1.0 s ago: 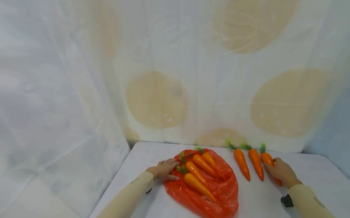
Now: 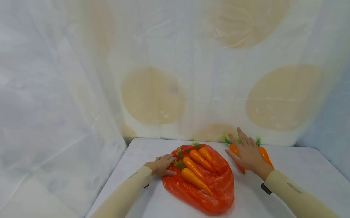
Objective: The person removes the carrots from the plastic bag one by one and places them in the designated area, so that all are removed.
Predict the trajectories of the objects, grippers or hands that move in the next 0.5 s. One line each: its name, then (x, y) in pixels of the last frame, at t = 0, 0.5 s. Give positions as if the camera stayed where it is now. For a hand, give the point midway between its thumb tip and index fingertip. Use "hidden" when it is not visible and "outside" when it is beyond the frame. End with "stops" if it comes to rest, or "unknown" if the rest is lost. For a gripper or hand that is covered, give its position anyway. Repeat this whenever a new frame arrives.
right hand: (229, 143) (219, 151)

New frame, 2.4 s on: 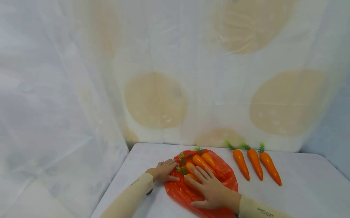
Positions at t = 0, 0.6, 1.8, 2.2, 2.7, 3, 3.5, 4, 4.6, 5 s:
orange toy carrot: (190, 180) (190, 180) (194, 184) (196, 175) (198, 173) (199, 173) (198, 188) (198, 189) (212, 168) (224, 163)
right hand: (189, 190) (188, 194) (191, 184) (195, 174) (197, 172) (197, 173) (196, 188) (194, 187) (208, 166) (219, 159)

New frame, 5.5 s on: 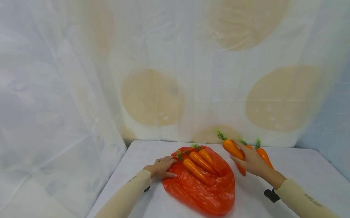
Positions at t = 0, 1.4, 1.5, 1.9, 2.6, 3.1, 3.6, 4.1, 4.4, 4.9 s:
orange toy carrot: (235, 151) (262, 149) (264, 149) (276, 150) (282, 154) (279, 157) (280, 159) (278, 161) stops
right hand: (232, 149) (262, 149) (264, 149) (276, 151) (285, 157) (281, 164) (279, 162) (282, 156) (288, 154) (294, 159)

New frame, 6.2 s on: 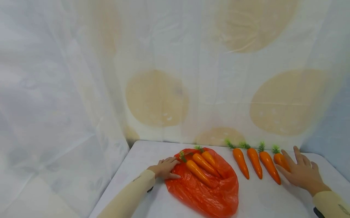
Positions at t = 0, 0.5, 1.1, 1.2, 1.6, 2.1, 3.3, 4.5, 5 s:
right hand: (280, 158) (266, 157) (258, 157) (256, 157) (247, 158) (242, 158) (231, 159) (208, 156) (202, 159)

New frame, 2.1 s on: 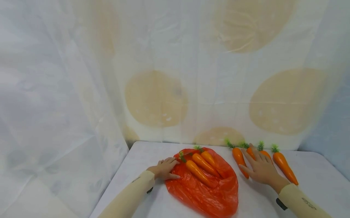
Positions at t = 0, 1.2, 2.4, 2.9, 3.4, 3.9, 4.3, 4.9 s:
right hand: (241, 158) (230, 158) (207, 156) (202, 159) (197, 164) (190, 170) (189, 173) (188, 177)

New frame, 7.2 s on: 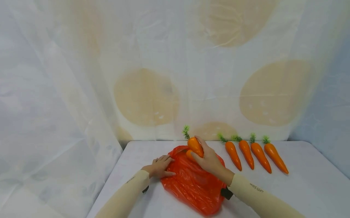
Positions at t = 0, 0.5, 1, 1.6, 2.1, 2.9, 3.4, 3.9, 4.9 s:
orange toy carrot: (196, 148) (204, 146) (211, 146) (228, 149) (237, 158) (248, 166) (248, 171) (248, 171) (249, 175)
right hand: (194, 144) (201, 142) (209, 142) (226, 145) (235, 151) (246, 160) (247, 166) (246, 165) (267, 149)

